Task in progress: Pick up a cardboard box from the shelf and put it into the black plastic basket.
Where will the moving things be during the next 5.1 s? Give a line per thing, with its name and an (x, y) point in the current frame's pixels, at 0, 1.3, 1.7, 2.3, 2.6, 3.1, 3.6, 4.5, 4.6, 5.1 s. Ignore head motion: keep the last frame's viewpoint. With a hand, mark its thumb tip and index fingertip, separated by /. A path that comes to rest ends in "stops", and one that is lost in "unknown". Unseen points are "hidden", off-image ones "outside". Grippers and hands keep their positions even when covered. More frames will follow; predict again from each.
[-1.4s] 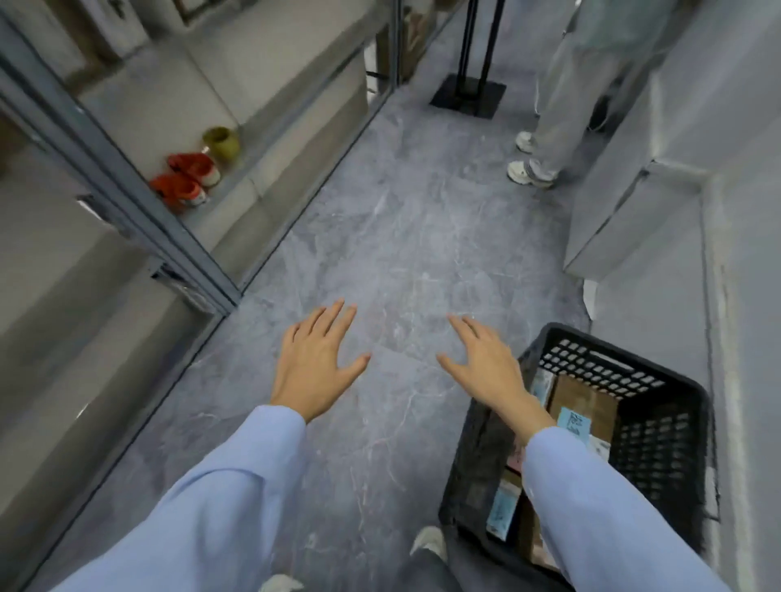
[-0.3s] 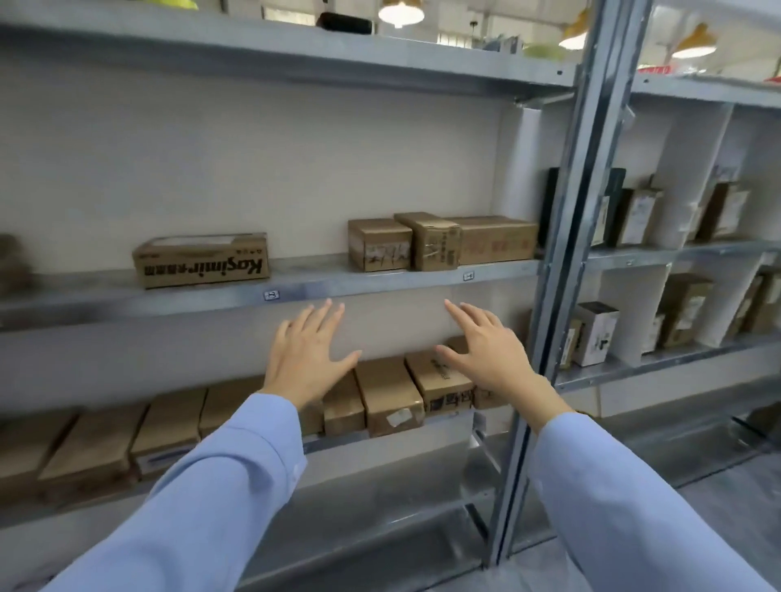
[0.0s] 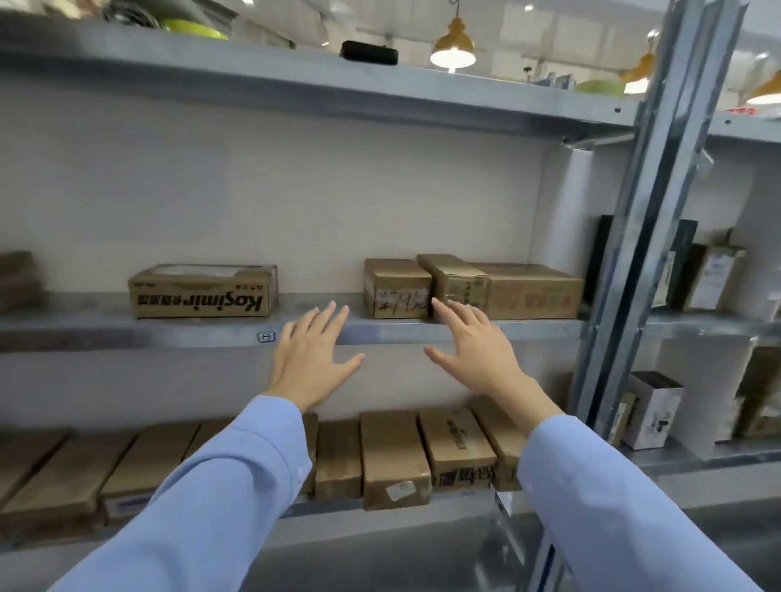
small taped cardboard box with white label: (398, 288) (388, 280) (375, 281) (379, 248) (383, 243) (387, 244) (387, 233) (381, 221) (381, 219) (382, 225)
left hand: (365, 348)/(345, 301) (381, 297)/(376, 267) (361, 301)/(358, 268) (366, 269)/(360, 254) (370, 268)/(361, 243) (372, 266)/(350, 222) (376, 257)/(355, 228) (380, 261)/(346, 216) (380, 262)/(348, 215) (374, 267)/(349, 218)
right hand: (426, 341)/(436, 292) (403, 293)/(408, 254) (386, 293)/(392, 260) (389, 263)/(399, 247) (397, 263)/(407, 244) (398, 273)/(418, 224) (396, 261)/(418, 229) (388, 266)/(413, 221) (388, 267)/(410, 221) (393, 262)/(412, 218)

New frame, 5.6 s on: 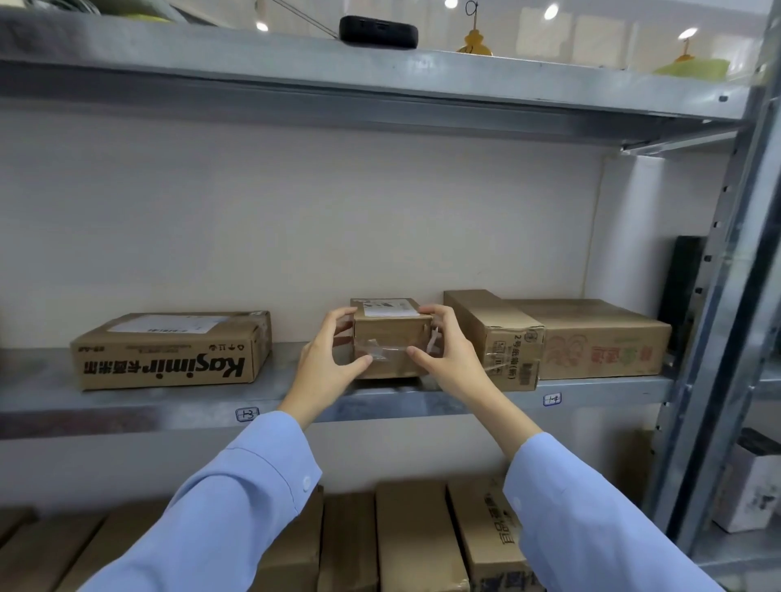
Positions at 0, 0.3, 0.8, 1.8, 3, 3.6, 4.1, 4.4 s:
small taped cardboard box with white label: (390, 337) (385, 341) (411, 341) stops
long narrow cardboard box with blue note: (495, 337) (495, 337) (495, 337) (506, 334) (514, 258) (522, 260) (536, 253) (535, 272)
left hand: (372, 358)/(357, 312) (366, 362)/(355, 319) (414, 337)/(394, 293) (507, 348)/(479, 299) (510, 316)/(467, 244) (524, 315)/(482, 248) (542, 303)/(492, 255) (533, 306)/(484, 249)
right hand: (411, 350)/(419, 313) (405, 355)/(412, 321) (450, 326)/(466, 277) (518, 349)/(518, 307) (521, 326)/(547, 250) (528, 307)/(546, 251) (540, 308)/(556, 247) (541, 305)/(558, 244)

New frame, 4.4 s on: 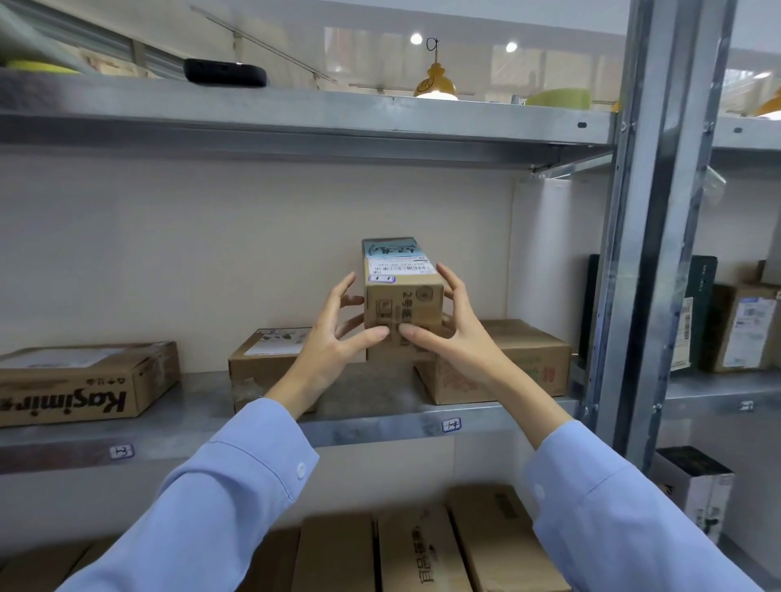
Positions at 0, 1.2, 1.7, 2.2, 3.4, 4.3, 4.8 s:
long narrow cardboard box with blue note: (400, 297) (391, 304) (377, 308) (361, 298) (398, 311) (386, 289) (389, 287)
left hand: (389, 331)/(359, 274) (360, 318)/(334, 251) (337, 301)/(304, 257) (311, 303)/(283, 256) (343, 357)/(315, 303) (366, 360)/(348, 303) (387, 367)/(353, 299)
right hand: (403, 329)/(433, 267) (414, 363)/(429, 290) (437, 344)/(448, 297) (443, 313)/(448, 275) (429, 327)/(467, 261) (399, 365)/(422, 280) (399, 367)/(420, 288)

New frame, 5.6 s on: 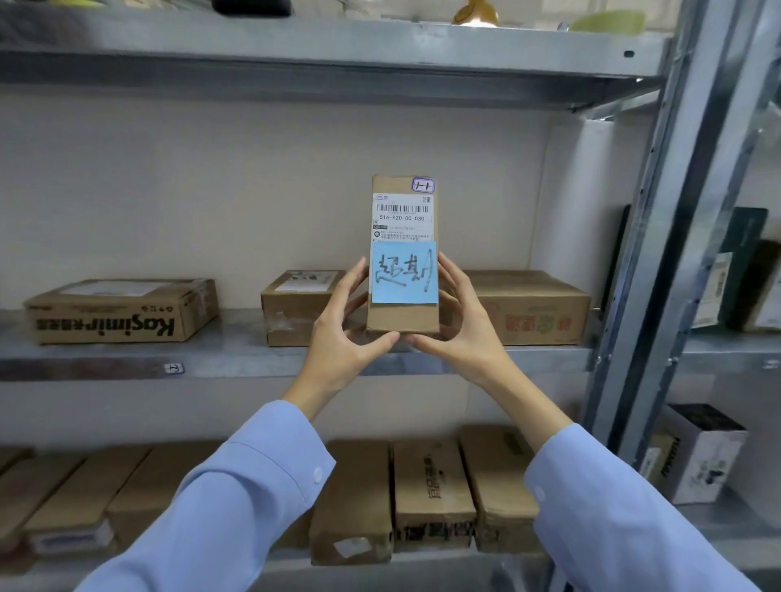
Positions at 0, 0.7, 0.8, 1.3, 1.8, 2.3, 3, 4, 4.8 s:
long narrow cardboard box with blue note: (404, 255) (421, 433) (476, 529) hidden hidden hidden hidden hidden hidden
left hand: (396, 334)/(364, 263) (382, 563)/(373, 427) outside/(418, 513) unknown
right hand: (403, 338)/(435, 258) (383, 566)/(485, 445) outside/(542, 557) unknown

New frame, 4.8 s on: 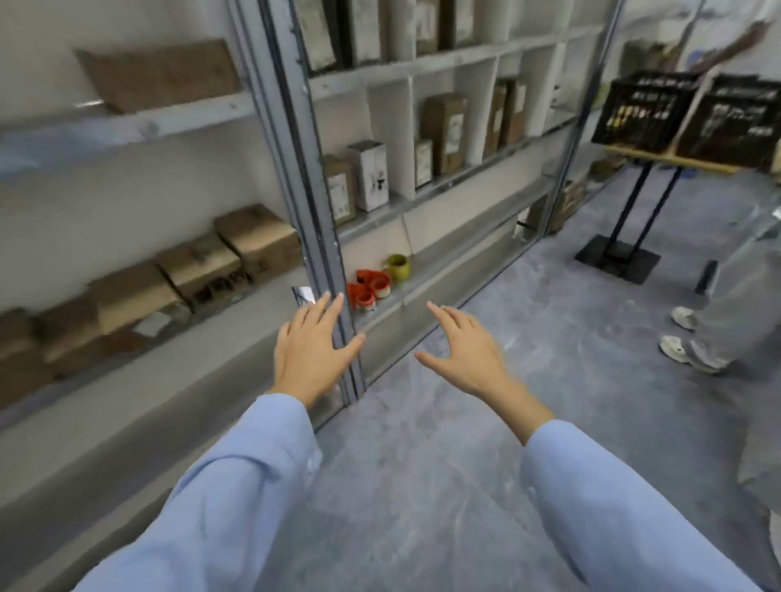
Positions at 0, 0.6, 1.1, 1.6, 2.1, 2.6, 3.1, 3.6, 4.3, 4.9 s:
wide cardboard box with red and green print: (162, 76) (162, 76) (162, 76) (162, 76) (132, 84) (132, 84) (105, 36) (97, 17) (106, 24) (107, 29)
left hand: (362, 329)/(341, 288) (54, 148)/(6, 95) (90, 86)/(42, 38) (121, 66)/(83, 27) (79, 61)/(46, 43) (72, 77)/(34, 44) (40, 31)/(11, 11) (59, 55)/outside (60, 44)/outside (63, 50)/(6, 16)
right hand: (415, 348)/(432, 299) (154, 153)/(165, 89) (162, 80)/(161, 26) (176, 60)/(171, 11) (168, 66)/(162, 27) (162, 64)/(155, 30) (144, 11)/outside (149, 32)/outside (151, 32)/outside (153, 30)/outside

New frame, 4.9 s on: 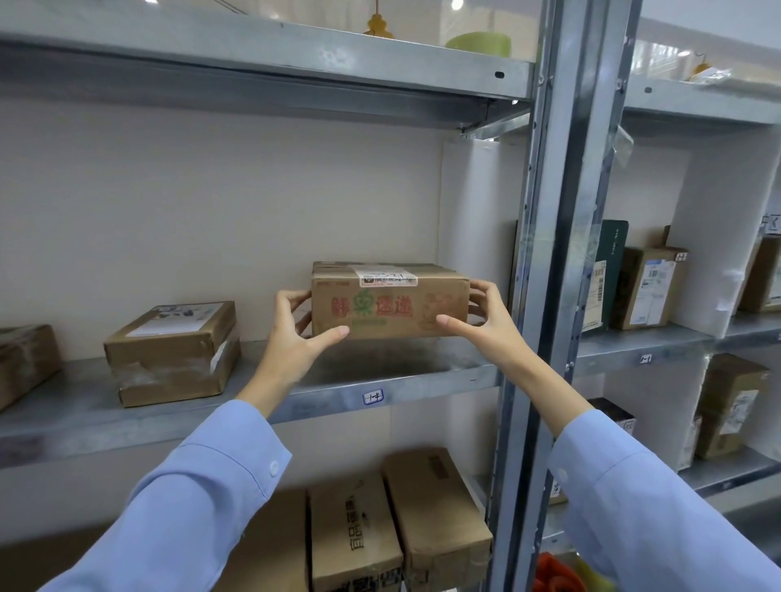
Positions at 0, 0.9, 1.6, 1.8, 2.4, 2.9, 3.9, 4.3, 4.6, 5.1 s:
wide cardboard box with red and green print: (389, 300) (392, 281) (400, 326) (398, 327) (400, 335) stops
plain cardboard box with printed barcode: (437, 518) (437, 518) (437, 518) (437, 518) (437, 518) (437, 518) (437, 518) (440, 523) (449, 535) (458, 534)
left hand: (344, 330)/(313, 297) (350, 330)/(326, 280) (359, 345)/(344, 309) (359, 345)/(345, 309) (384, 402)/(367, 349) (409, 550)/(382, 486) (445, 581)/(408, 531) (450, 576)/(406, 519) outside/(415, 527) outside/(420, 534)
right hand: (438, 318)/(460, 284) (437, 325)/(455, 287) (444, 327)/(450, 302) (442, 331)/(450, 303) (435, 393)/(458, 332) (447, 512)/(468, 457) (483, 575)/(483, 526) (475, 576)/(483, 512) outside/(495, 530) outside/(507, 538)

